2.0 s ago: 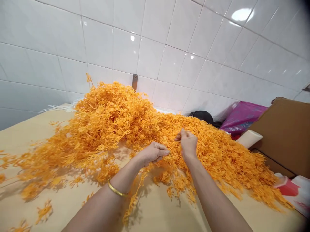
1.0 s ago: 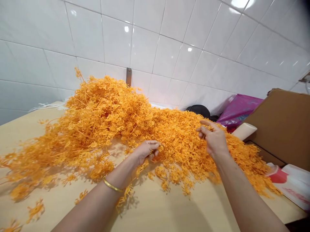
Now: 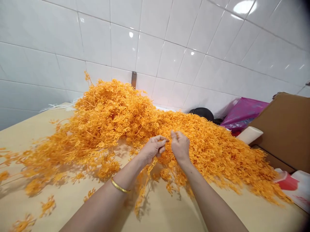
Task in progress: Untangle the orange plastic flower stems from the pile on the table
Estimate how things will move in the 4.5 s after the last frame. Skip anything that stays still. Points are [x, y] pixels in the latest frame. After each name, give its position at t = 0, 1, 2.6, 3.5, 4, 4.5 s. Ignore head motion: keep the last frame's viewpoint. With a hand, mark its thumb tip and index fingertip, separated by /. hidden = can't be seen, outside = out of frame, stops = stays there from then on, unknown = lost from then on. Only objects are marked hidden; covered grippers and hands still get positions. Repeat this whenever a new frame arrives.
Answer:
orange plastic flower stem: [154, 162] [156, 165] [169, 163] [176, 144] [160, 139] [165, 138]
left hand: [169, 141]/[167, 143] [153, 131]/[169, 142] [166, 140]/[161, 151] [167, 120]/[166, 118] [158, 131]/[159, 134] [170, 127]/[169, 133]
right hand: [180, 129]/[180, 137] [163, 152]/[162, 147] [199, 131]/[196, 134] [187, 126]/[185, 127] [166, 124]/[169, 128] [167, 124]/[166, 126]

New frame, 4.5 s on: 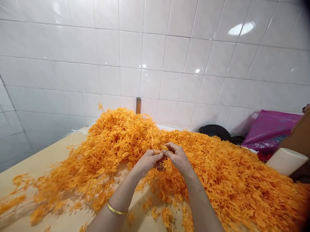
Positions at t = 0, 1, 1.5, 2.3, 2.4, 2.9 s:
left hand: [166, 153]/[167, 159] [165, 154]/[164, 158] [165, 155]/[164, 158] [164, 154]/[160, 158] [163, 154]/[160, 157] [161, 149]/[157, 154]
right hand: [164, 149]/[163, 151] [163, 147]/[159, 149] [161, 147]/[157, 149] [166, 147]/[165, 149] [161, 152]/[161, 156] [168, 145]/[170, 153]

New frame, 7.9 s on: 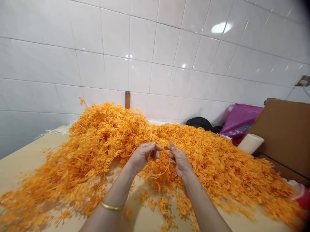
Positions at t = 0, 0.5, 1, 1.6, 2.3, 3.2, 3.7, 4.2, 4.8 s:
orange plastic flower stem: [163, 162] [164, 179] [160, 177] [169, 179] [157, 218] [133, 202] [127, 207] outside [157, 220]
left hand: [156, 144]/[162, 150] [164, 170]/[167, 174] [141, 158]/[143, 162] [141, 134]/[139, 133] [165, 175]/[165, 179] [146, 147]/[151, 155] [146, 144]/[156, 154] [115, 160]/[142, 169] [165, 189]/[164, 192]
right hand: [170, 145]/[167, 150] [165, 151]/[166, 156] [170, 154]/[171, 163] [189, 161]/[187, 167] [170, 188]/[165, 189] [173, 229]/outside outside [152, 186]/[149, 175] [154, 171]/[154, 155]

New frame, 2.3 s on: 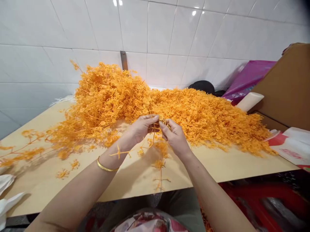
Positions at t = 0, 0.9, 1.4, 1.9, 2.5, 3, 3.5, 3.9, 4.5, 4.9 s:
orange plastic flower stem: [153, 140] [135, 130] [130, 128] [128, 133] [155, 148] [149, 148] [149, 149] [149, 144] [154, 142] [156, 146]
left hand: [159, 116]/[160, 120] [142, 93]/[147, 99] [140, 86]/[149, 92] [112, 86]/[136, 96] [161, 132]/[161, 134] [156, 127]/[153, 130] [155, 126]/[158, 133] [148, 121]/[151, 127] [154, 121]/[158, 135] [158, 126]/[161, 137]
right hand: [162, 123]/[160, 126] [166, 151]/[166, 155] [154, 169]/[156, 153] [152, 132]/[150, 126] [154, 124]/[153, 113] [154, 121]/[154, 123] [176, 110]/[174, 115] [151, 126]/[150, 125] [158, 121]/[159, 124] [171, 113]/[172, 112]

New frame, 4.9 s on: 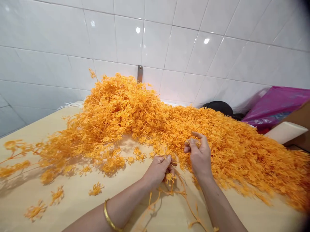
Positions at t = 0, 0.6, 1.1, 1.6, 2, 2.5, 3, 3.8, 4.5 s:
orange plastic flower stem: [170, 184] [173, 187] [172, 192] [171, 191] [166, 188] [163, 184] [168, 186] [149, 176] [144, 143]
left hand: [174, 154]/[177, 169] [182, 165]/[182, 171] [181, 166]/[182, 178] [178, 163]/[176, 175] [167, 153]/[171, 160] [161, 145]/[166, 150] [181, 179]/[181, 182] [161, 159]/[166, 157] [149, 123]/[157, 125]
right hand: [192, 138]/[192, 136] [173, 149]/[171, 152] [198, 138]/[197, 141] [172, 150]/[174, 157] [195, 140]/[195, 141] [166, 165]/[170, 170] [185, 144]/[187, 151] [173, 149]/[173, 150] [174, 148]/[177, 146]

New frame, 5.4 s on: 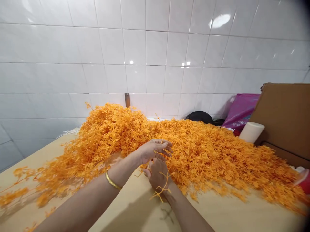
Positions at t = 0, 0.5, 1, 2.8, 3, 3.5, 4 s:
orange plastic flower stem: hidden hidden hidden hidden [90, 147] [105, 146] [117, 140]
right hand: [146, 168]/[147, 165] [145, 168]/[148, 167] [148, 164]/[148, 164] [147, 164]/[147, 164] [144, 162]/[144, 165] [103, 126]/[111, 128] [122, 129]/[129, 133]

